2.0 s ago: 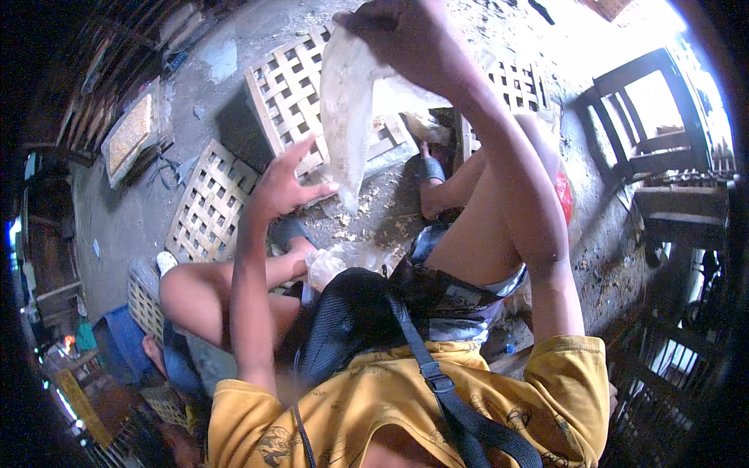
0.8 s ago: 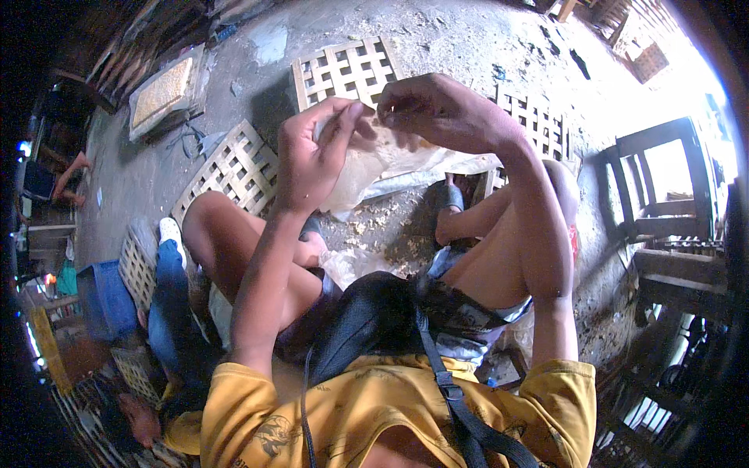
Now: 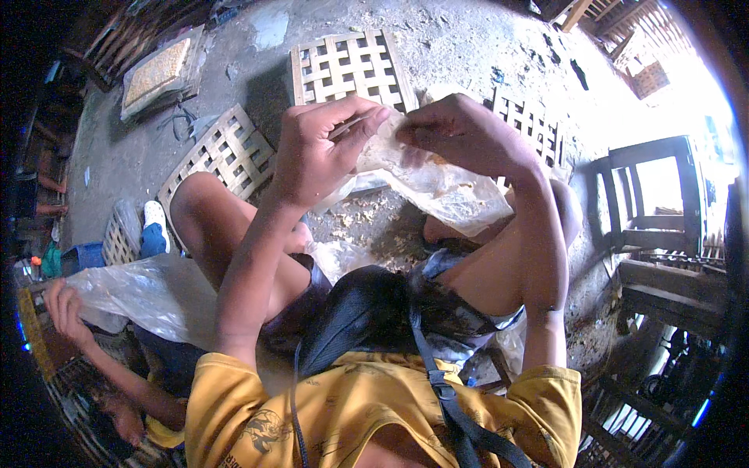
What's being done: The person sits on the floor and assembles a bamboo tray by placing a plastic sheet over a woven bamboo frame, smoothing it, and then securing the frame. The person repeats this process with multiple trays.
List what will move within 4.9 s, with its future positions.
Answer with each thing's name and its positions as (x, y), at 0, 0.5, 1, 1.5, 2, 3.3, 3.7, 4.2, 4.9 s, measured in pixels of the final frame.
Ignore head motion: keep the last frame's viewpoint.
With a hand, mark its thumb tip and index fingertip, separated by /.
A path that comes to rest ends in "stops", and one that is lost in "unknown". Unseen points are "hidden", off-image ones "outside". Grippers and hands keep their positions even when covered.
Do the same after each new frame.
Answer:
translucent plastic sheet: (407, 170) (356, 127) (365, 103) (371, 93) (376, 157) (295, 137) (302, 123) (281, 130) (308, 133)
left hand: (382, 113)/(374, 110) (304, 67)/(311, 73) (287, 83)/(291, 75) (302, 97)/(303, 64) (387, 114)/(379, 82) (205, 53)/(225, 46) (232, 48)/(248, 40) (168, 54)/(177, 54) (290, 67)/(295, 61)
right hand: (402, 147)/(401, 140) (426, 162)/(422, 144) (472, 78)/(462, 82) (471, 48)/(462, 40) (403, 93)/(398, 84) (382, 157)/(392, 146) (368, 142)/(373, 136) (422, 156)/(422, 151) (350, 165)/(351, 107)

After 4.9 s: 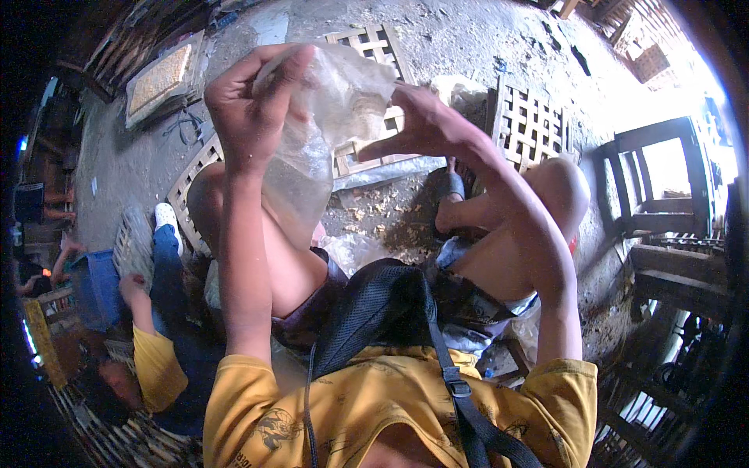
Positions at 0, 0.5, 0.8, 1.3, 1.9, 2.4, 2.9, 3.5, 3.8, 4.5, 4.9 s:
translucent plastic sheet: (318, 123) (308, 134) (310, 140) (275, 143) (309, 142) (342, 136) (300, 135) (299, 128) (304, 125) (300, 122) (295, 123)
left hand: (298, 57)/(302, 52) (272, 42)/(272, 39) (219, 42)/(224, 44) (131, 88)/(138, 92) (309, 69)/(318, 67) (347, 83)/(358, 66) (204, 47)/(210, 38) (151, 81)/(157, 74) (150, 81)/(157, 74) (146, 88)/(156, 82) (139, 95)/(148, 87)
right hand: (362, 153)/(360, 97) (341, 163)/(345, 146) (385, 165)/(396, 153) (438, 186)/(443, 180) (380, 148)/(381, 81) (338, 176)/(333, 139) (369, 177)/(371, 161) (447, 162)/(454, 138) (454, 153)/(459, 144) (451, 149)/(448, 147) (461, 150)/(458, 148)

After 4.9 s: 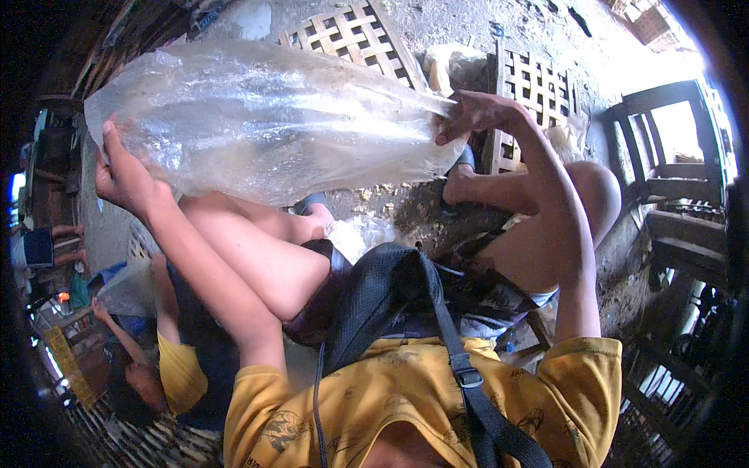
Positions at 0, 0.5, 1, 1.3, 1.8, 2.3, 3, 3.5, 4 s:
translucent plastic sheet: (275, 119) (267, 142) (302, 162) (311, 126) (344, 37) (376, 76) (359, 87) (361, 80) (360, 94)
left hand: (109, 125)/(118, 115) (116, 119)/(123, 116) (293, 57)/(285, 53) (337, 50)/(304, 52) (233, 83)/(217, 60) (244, 83)/(205, 52) (265, 53)/(266, 57) (294, 51)/(295, 56) (285, 53)/(282, 54)
right hand: (461, 122)/(459, 120) (474, 132)/(471, 133) (421, 122)/(421, 80) (357, 79)/(352, 59) outside outside outside/(412, 2) (394, 7)/(399, 9) (382, 11)/(392, 13)

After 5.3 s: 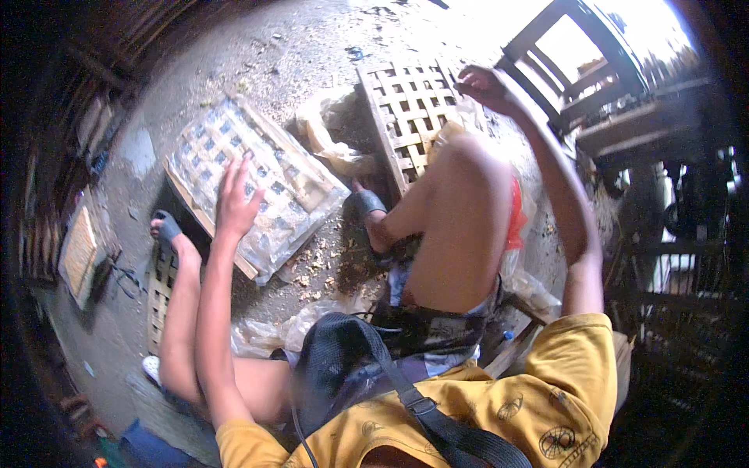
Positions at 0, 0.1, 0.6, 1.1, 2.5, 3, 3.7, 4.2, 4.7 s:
woven bamboo tray: (415, 115) (415, 115) (415, 115) (429, 125) (527, 97) (461, 104) (356, 38) (381, 116) (455, 166)
left hand: (272, 184)/(259, 151) (240, 208)/(224, 176) (227, 240)/(212, 228) (228, 279)/(219, 268) (210, 266)/(202, 251) (497, 242)/(461, 170) (249, 284)/(271, 229) (262, 272)/(293, 255) (322, 246)/(349, 240)
right hand: (470, 90)/(474, 83) (485, 126)/(492, 118) (448, 225)/(462, 198) (417, 222)/(424, 199) (573, 87)/(567, 97) (538, 19)/(528, 21) unknown

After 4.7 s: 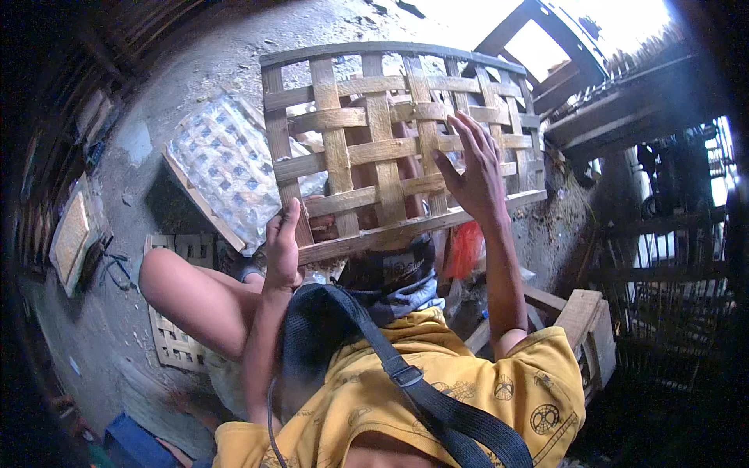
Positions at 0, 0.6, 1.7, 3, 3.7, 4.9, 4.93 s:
left hand: (290, 199)/(312, 199) (295, 196)/(319, 194) (294, 195)/(319, 193) (291, 195)/(314, 192) (292, 195)/(316, 192) (306, 199)/(330, 199) (306, 199)/(328, 198)
right hand: (438, 153)/(451, 118) (422, 127)/(421, 116) (431, 129)/(430, 127) (450, 165)/(458, 161) (422, 178)/(424, 171) (302, 158)/(304, 147) (300, 156)/(303, 145)

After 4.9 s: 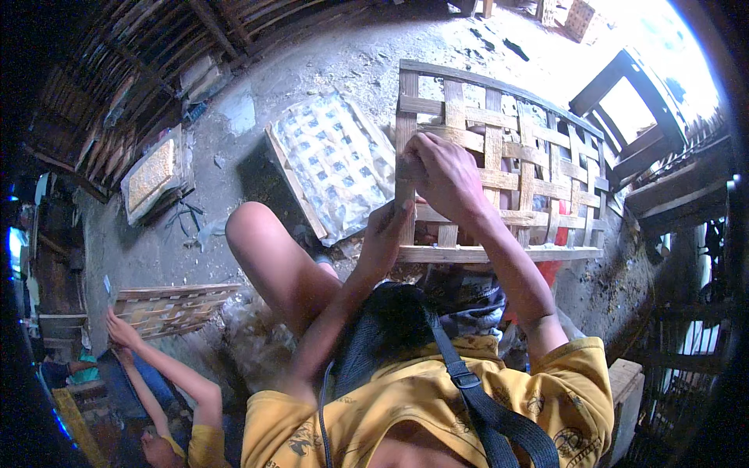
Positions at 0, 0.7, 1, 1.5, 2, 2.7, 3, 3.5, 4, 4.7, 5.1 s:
right hand: (409, 158)/(413, 149) (415, 161)/(407, 152) (405, 153)/(405, 140) (427, 151)/(426, 142) (413, 153)/(406, 148) (542, 138)/(548, 138) (533, 118)/(545, 109) (509, 101)/(506, 94) (524, 102)/(524, 91) (558, 103)/(555, 94) (510, 102)/(513, 96)

